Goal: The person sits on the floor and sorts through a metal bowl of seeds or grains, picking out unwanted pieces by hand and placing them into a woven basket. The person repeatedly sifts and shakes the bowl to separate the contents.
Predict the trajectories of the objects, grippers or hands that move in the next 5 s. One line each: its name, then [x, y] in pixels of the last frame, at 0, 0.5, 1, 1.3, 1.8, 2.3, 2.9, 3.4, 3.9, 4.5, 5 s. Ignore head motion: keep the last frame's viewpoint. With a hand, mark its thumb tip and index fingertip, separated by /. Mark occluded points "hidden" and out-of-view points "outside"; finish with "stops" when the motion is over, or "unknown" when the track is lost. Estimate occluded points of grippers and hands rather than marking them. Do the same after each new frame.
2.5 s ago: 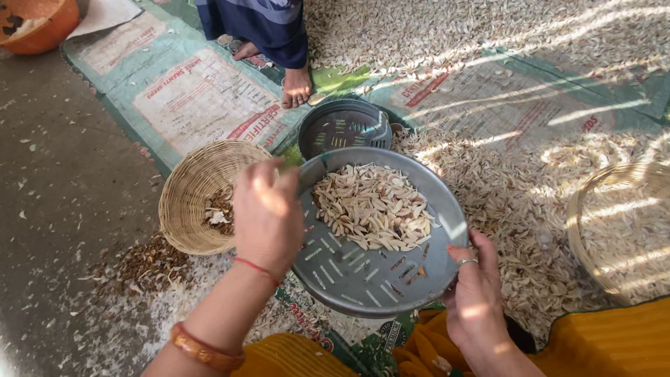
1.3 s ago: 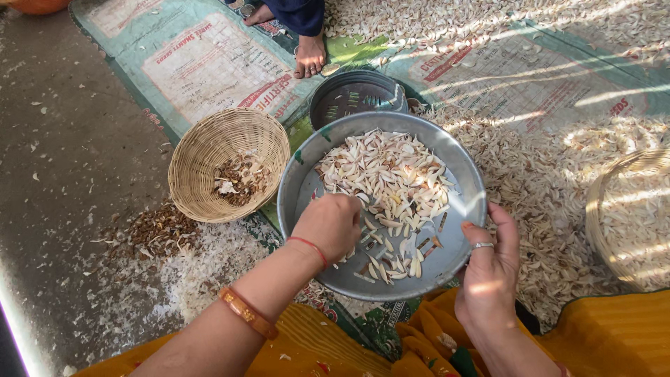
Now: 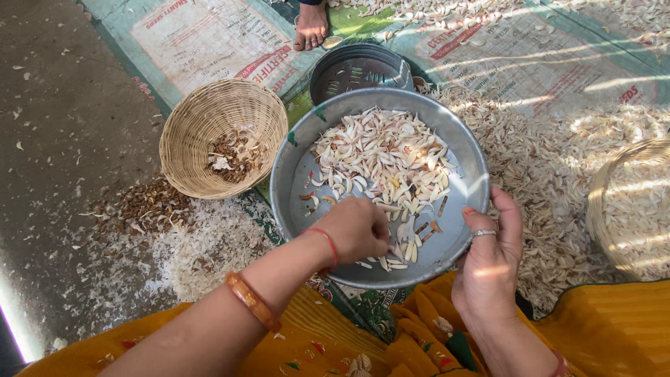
grey metal sieve bowl: [380, 187] [382, 181] [384, 179] [384, 179] [385, 180] [382, 183] [352, 212] [358, 208] [361, 201] [354, 205] [352, 206]
left hand: [382, 248]/[381, 243] [373, 256]/[382, 250] [359, 223]/[366, 220] [363, 228]/[366, 222] [374, 217]/[372, 210] [384, 235]/[380, 233] [401, 245]/[404, 236] [324, 156]/[333, 149] [336, 213]/[344, 216] [389, 221]/[384, 211] [408, 241]/[405, 228]
right hand: [471, 211]/[485, 188] [477, 209]/[491, 184] [478, 209]/[492, 183] [477, 210]/[491, 182] [478, 210]/[493, 182] [473, 213]/[487, 186] [442, 228]/[455, 202] [441, 226]/[452, 200] [451, 222]/[462, 197] [446, 224]/[458, 197] [446, 223]/[458, 196]

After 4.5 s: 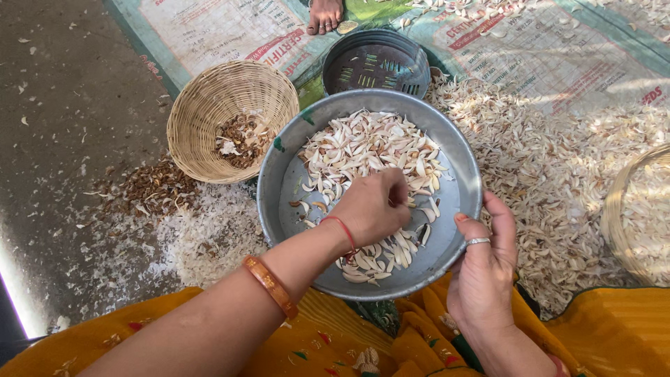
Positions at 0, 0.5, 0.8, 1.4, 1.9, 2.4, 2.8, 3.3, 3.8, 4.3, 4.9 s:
grey metal sieve bowl: [370, 195] [367, 196] [377, 192] [386, 181] [391, 178] [397, 174] [397, 174] [395, 176] [389, 184] [399, 169] [397, 175]
left hand: [403, 213]/[399, 203] [423, 234]/[420, 221] [347, 187]/[360, 190] [359, 212]/[360, 210] [360, 205]/[364, 204] [344, 233]/[344, 211] [349, 193]/[352, 190] [367, 206]/[370, 202] [366, 202]/[367, 197] [331, 199]/[336, 196] [338, 190]/[340, 186]
right hand: [465, 218]/[477, 191] [464, 218]/[478, 190] [472, 218]/[485, 190] [482, 213]/[497, 186] [486, 210]/[500, 183] [489, 207]/[507, 181] [490, 209]/[508, 181] [490, 208]/[506, 180] [484, 217]/[498, 182] [495, 202]/[508, 176] [487, 207]/[501, 182]

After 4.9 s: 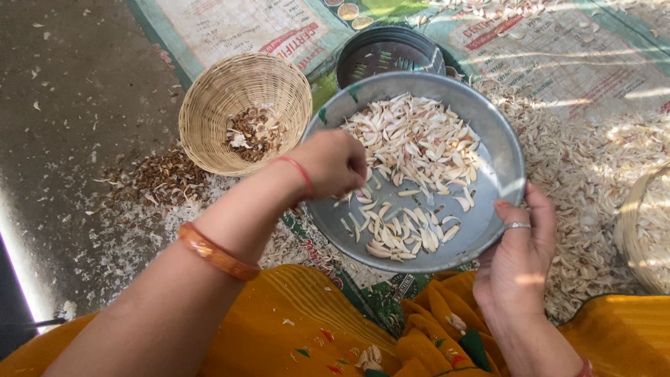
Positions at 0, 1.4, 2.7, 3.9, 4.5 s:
grey metal sieve bowl: [412, 172] [395, 177] [396, 178] [389, 182] [389, 186]
left hand: [352, 184]/[354, 180] [360, 178]/[363, 179] [370, 200]/[371, 197] [383, 196]/[381, 189] [381, 192]/[382, 188]
right hand: [503, 207]/[518, 184] [494, 210]/[507, 186] [494, 211]/[508, 186] [488, 214]/[501, 187] [485, 215]/[501, 189]

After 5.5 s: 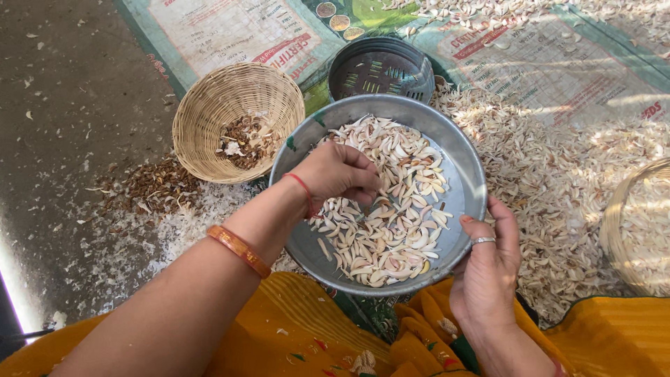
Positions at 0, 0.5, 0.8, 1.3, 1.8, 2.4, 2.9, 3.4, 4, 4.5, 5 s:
grey metal sieve bowl: [378, 195] [379, 196] [378, 194] [377, 194] [384, 189] [383, 189] [384, 190] [392, 183] [385, 188] [381, 191] [378, 193]
left hand: [380, 184]/[375, 179] [378, 171]/[379, 171] [379, 197]/[380, 192] [375, 184]/[372, 179] [372, 209]/[375, 197] [382, 204]/[386, 194] [385, 176]/[381, 183] [369, 218]/[369, 207] [357, 177]/[372, 180] [371, 188]/[373, 181] [381, 202]/[377, 194]
right hand: [471, 220]/[483, 196] [469, 219]/[482, 196] [471, 219]/[482, 196] [472, 221]/[484, 195] [474, 219]/[489, 195] [475, 219]/[489, 193] [477, 219]/[491, 194] [483, 217]/[498, 192] [477, 219]/[493, 195] [473, 221]/[487, 196] [471, 221]/[487, 195]

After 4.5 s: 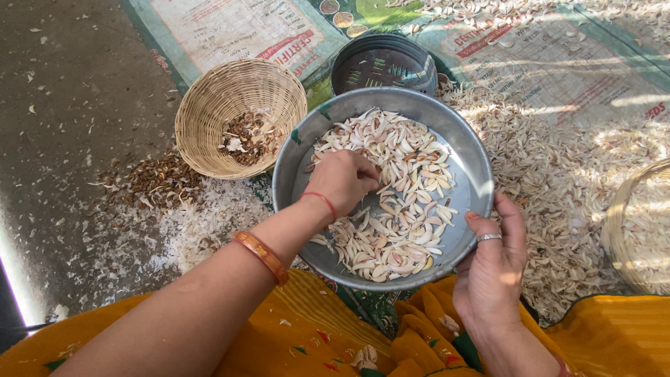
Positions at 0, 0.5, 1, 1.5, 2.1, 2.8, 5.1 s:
handful of pale garlic cloves: hidden hidden hidden hidden hidden [418, 223] [642, 166]
left hand: [373, 185]/[375, 178] [383, 200]/[379, 192] [366, 177]/[371, 167] [374, 152]/[376, 156] [248, 91]/[269, 77] [391, 256]/[400, 193] [609, 195]/[616, 160]
right hand: [475, 218]/[489, 194] [473, 218]/[489, 193] [468, 220]/[482, 194] [470, 219]/[483, 196] [468, 220]/[480, 199] [476, 217]/[488, 196] [634, 180]/[650, 159]

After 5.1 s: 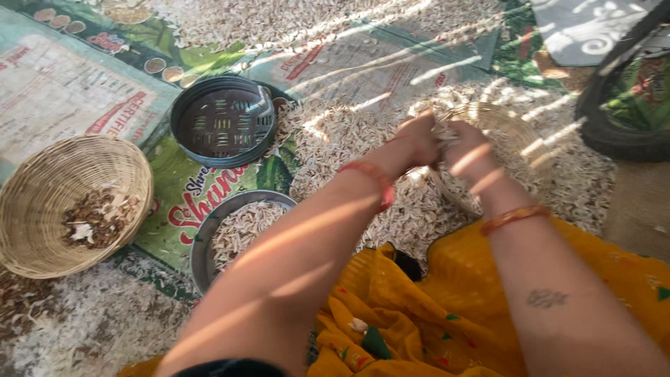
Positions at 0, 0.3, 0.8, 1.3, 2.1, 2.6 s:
grey metal sieve bowl: [243, 239] [243, 239] [258, 262] [284, 247] [302, 228] [253, 236]
left hand: [431, 165]/[426, 136] [407, 173]/[404, 151] [224, 281]/[214, 274] [236, 261]/[221, 244] [221, 250]/[208, 221] [189, 246]/[184, 224]
right hand: [444, 147]/[447, 127] [422, 163]/[421, 144] [296, 252]/[301, 229] [325, 221]/[328, 216] [368, 200]/[369, 180] [324, 227]/[323, 205]

